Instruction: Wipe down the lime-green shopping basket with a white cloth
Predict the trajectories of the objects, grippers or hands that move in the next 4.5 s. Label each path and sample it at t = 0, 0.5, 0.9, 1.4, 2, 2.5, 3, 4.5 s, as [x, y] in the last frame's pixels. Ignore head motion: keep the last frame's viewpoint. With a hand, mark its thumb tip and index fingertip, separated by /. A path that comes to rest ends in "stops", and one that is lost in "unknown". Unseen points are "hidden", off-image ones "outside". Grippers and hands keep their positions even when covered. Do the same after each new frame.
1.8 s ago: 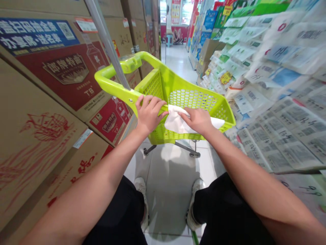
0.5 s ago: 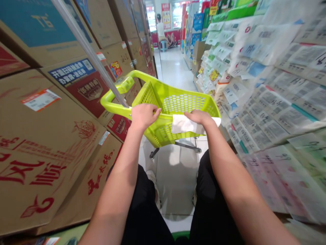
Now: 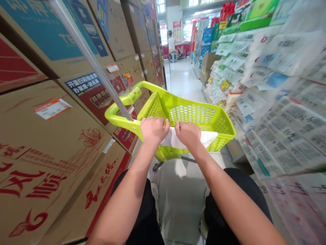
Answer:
white cloth: [188, 139] [190, 138] [191, 138] [187, 131] [183, 133] [191, 135] [195, 132] [184, 133]
left hand: [167, 120]/[163, 127] [168, 121]/[163, 129] [166, 119]/[164, 126] [168, 119]/[164, 123] [167, 117]/[163, 120] [171, 118]/[167, 110] [172, 119]/[168, 118] [169, 122]/[169, 123]

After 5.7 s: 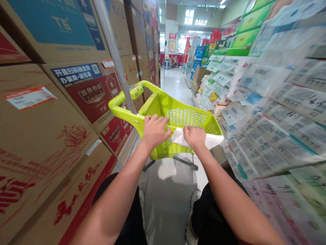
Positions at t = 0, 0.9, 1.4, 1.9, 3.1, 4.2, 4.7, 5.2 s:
white cloth: [194, 139] [192, 139] [190, 137] [192, 136] [172, 132] [171, 133] [170, 130] [172, 132]
left hand: [168, 127]/[168, 123] [169, 125]/[166, 123] [162, 125]/[160, 126] [134, 118]/[121, 105] [146, 116]/[139, 111] [142, 116]/[134, 111] [145, 116]/[138, 112] [148, 117]/[140, 113]
right hand: [185, 127]/[186, 132] [180, 127]/[182, 131] [188, 127]/[191, 132] [188, 126]/[191, 131] [167, 123]/[164, 120] [168, 126]/[166, 117] [161, 122]/[156, 116] [163, 125]/[160, 119]

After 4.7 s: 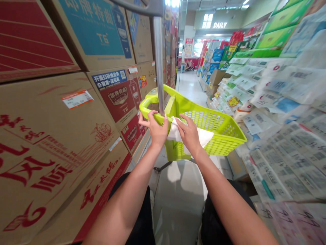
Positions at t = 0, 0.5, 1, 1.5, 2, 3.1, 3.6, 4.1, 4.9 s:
lime-green shopping basket cart: [191, 124] [191, 123] [190, 123] [191, 124] [189, 123] [189, 122] [188, 120] [185, 125] [184, 126]
white cloth: [187, 135] [190, 137] [205, 139] [190, 132] [207, 139] [195, 136] [197, 140] [173, 143] [161, 141]
left hand: [164, 119]/[158, 115] [167, 120]/[160, 116] [168, 119]/[161, 114] [170, 119]/[163, 114] [169, 119]/[161, 114] [168, 114]/[154, 103] unknown
right hand: [179, 126]/[174, 119] [182, 129]/[178, 122] [199, 130]/[196, 127] [178, 130]/[177, 118] [200, 129]/[203, 133] [188, 137]/[192, 124] [208, 139]/[213, 141] [187, 153]/[190, 152] [168, 160]/[171, 158]

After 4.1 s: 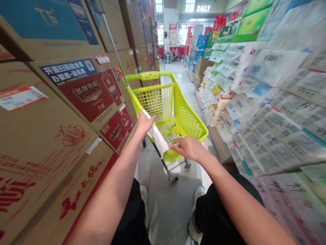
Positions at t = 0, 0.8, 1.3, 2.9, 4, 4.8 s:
lime-green shopping basket cart: [167, 117] [164, 118] [162, 113] [169, 116] [171, 116] [178, 117]
white cloth: [158, 137] [141, 137] [167, 146] [175, 146] [156, 149] [178, 138]
left hand: [153, 115]/[146, 109] [136, 116]/[136, 118] [148, 128]/[142, 132] [155, 129]/[154, 116] [148, 149]/[147, 147] [165, 161]/[158, 153]
right hand: [169, 145]/[173, 144] [149, 156]/[153, 153] unknown

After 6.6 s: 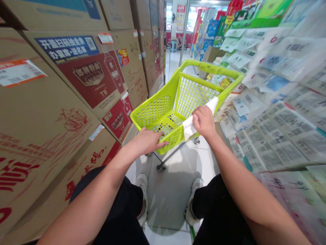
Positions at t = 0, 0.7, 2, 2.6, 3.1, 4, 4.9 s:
lime-green shopping basket cart: [181, 109] [181, 109] hidden [194, 110] [195, 113] [187, 106] [189, 98]
white cloth: [200, 118] [190, 126] [175, 128] [198, 126] [213, 124] [201, 125] [155, 114]
right hand: [191, 117]/[189, 119] [179, 127]/[179, 130] [155, 130]/[157, 128] [183, 120]/[187, 123] [203, 119]/[205, 119] [218, 121]/[228, 101] [173, 100]/[171, 106]

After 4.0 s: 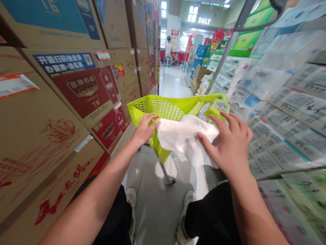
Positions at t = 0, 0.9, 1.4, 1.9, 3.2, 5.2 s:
lime-green shopping basket cart: [176, 119] [174, 115] [165, 115] [178, 117] [178, 117] [166, 121]
white cloth: [187, 137] [144, 128] [181, 122] [191, 124] [195, 125] [201, 135]
left hand: [158, 121]/[159, 118] [131, 105]/[133, 106] [141, 110]/[142, 97] [151, 116]/[155, 128] [154, 115]/[158, 125] [108, 107]/[131, 113]
right hand: [200, 135]/[207, 118] [159, 118]/[158, 122] [221, 99]/[225, 94] [170, 119]/[174, 121] [182, 126]/[181, 116] [211, 129]/[203, 129]

